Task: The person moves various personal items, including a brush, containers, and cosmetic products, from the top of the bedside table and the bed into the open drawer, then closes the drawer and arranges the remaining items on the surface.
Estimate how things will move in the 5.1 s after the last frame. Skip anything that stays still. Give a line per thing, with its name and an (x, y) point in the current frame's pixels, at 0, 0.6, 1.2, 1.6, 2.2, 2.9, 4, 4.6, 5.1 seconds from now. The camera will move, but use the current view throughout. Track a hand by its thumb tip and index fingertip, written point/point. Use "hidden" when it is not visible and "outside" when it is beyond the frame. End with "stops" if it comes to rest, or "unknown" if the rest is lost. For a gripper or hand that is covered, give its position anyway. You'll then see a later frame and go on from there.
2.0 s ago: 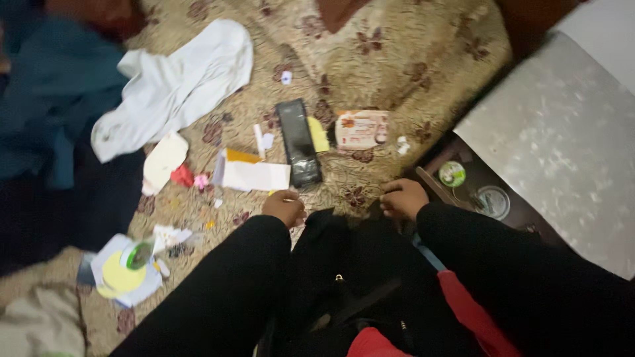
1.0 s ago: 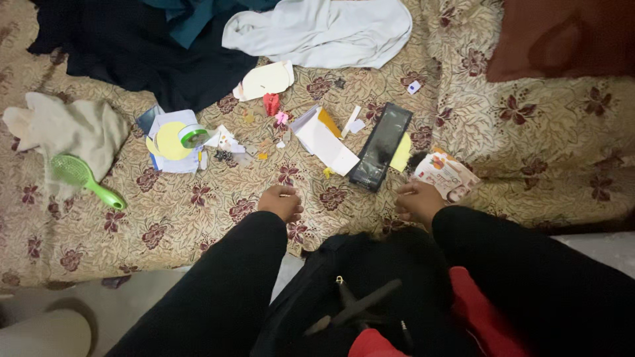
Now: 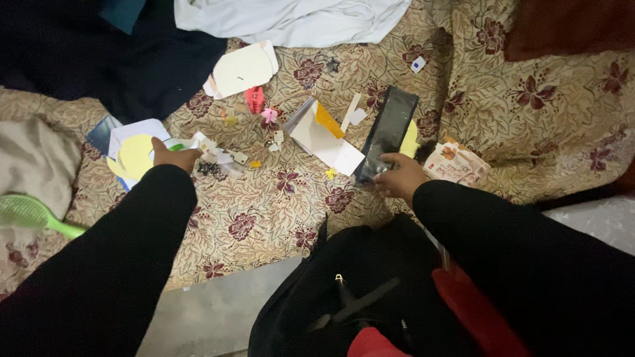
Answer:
small round green-lidded cream jar: (179, 147) (179, 152) (299, 146) (367, 158) (402, 186) (455, 219) (538, 282) (534, 260) (516, 266)
left hand: (199, 153)/(151, 138) (187, 163)/(164, 151) (295, 155)/(292, 155) (374, 165)/(366, 163) (422, 193)/(408, 189) (494, 230)/(472, 219) (504, 215)/(500, 215) (521, 222)/(521, 223) (490, 210)/(486, 209)
right hand: (378, 178)/(381, 157) (377, 180)/(380, 165) (405, 185)/(400, 182) (436, 199)/(426, 194) (459, 214)/(452, 206) (522, 252)/(505, 242) (569, 303)/(562, 302) (559, 280)/(556, 279) (562, 294)/(559, 292)

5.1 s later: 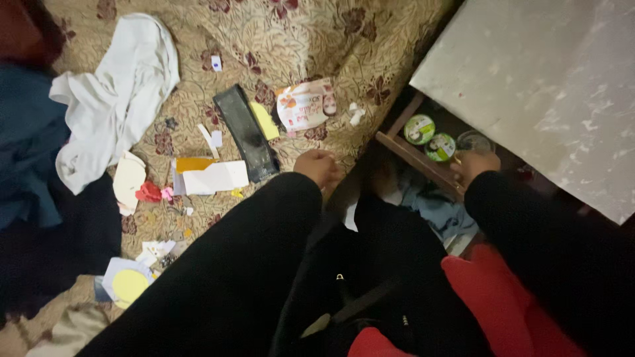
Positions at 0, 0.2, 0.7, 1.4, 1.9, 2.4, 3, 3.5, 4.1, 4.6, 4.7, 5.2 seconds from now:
left hand: (332, 158)/(334, 157) (321, 163)/(322, 162) (274, 192)/(278, 186) (217, 229)/(221, 223) (202, 232)/(206, 228) (177, 206)/(180, 210) (165, 182)/(165, 183) (166, 193)/(166, 190) (173, 181)/(177, 177) (176, 189)/(177, 182) stops
right hand: (457, 159)/(456, 159) (457, 157)/(456, 158) (422, 161)/(420, 159) (339, 184)/(344, 180) (318, 205)/(325, 198) (303, 205)/(311, 201) (295, 187)/(305, 177) (286, 189)/(291, 173) (283, 183)/(295, 166) (289, 178)/(295, 163) (289, 177)/(295, 161) (293, 176)/(301, 157)

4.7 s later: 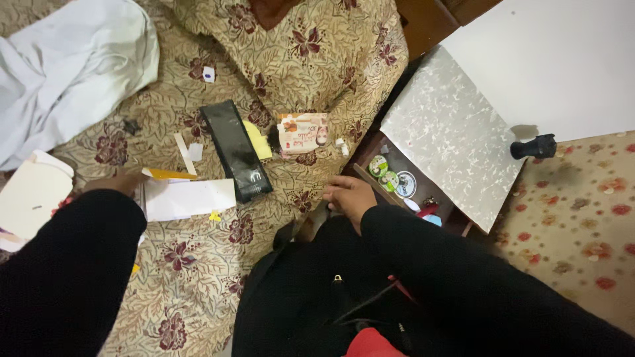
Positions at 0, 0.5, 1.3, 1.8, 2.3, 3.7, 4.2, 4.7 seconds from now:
thin tan band: hidden hidden hidden (232, 210) (281, 197) (341, 183) (360, 178) (390, 177)
left hand: (136, 195)/(132, 186) (140, 190)/(130, 186) (156, 187)/(147, 186) (239, 210)/(232, 202) (278, 202)/(278, 195) (327, 195)/(324, 199) (346, 191)/(343, 193) (359, 198)/(360, 195)
right hand: (333, 195)/(330, 180) (341, 194)/(338, 177) (351, 193)/(348, 182) (322, 208)/(320, 199) (296, 192)/(290, 197) (348, 187)/(342, 191) (374, 177)/(368, 183) (395, 181)/(393, 188)

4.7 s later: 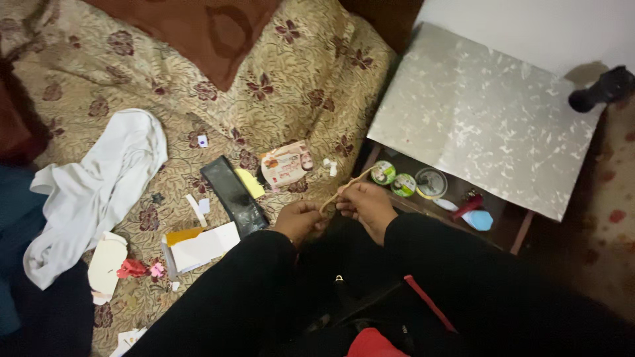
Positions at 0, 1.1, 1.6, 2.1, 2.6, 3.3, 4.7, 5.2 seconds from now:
thin tan band: (347, 185) (410, 201) (430, 194) stops
left hand: (323, 215)/(326, 211) (393, 186)/(392, 188) (426, 179)/(412, 167) (416, 184)/(401, 175) (371, 189)/(361, 183) (326, 208)/(315, 200) (224, 251)/(195, 244) (187, 239)/(167, 238)
right hand: (341, 189)/(343, 196) (460, 204)/(453, 204) (490, 206)/(488, 202) (478, 200)/(473, 198) (434, 182)/(431, 180) (387, 185)/(385, 183) (305, 219)/(316, 203) (308, 213)/(318, 198)

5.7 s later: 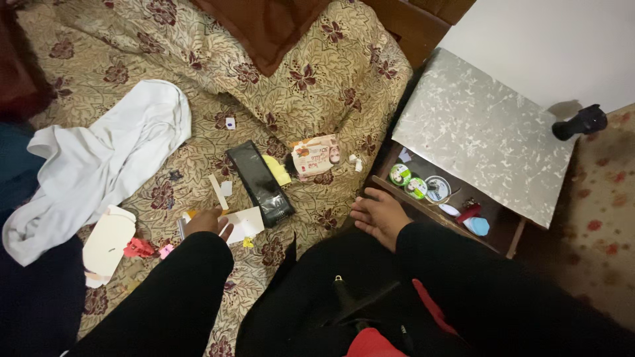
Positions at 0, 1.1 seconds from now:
opened white and yellow cardboard box: (226, 225) (243, 204)
left hand: (217, 212)/(222, 205) (231, 194)/(228, 202)
right hand: (360, 200)/(366, 191) (344, 199)/(341, 191)

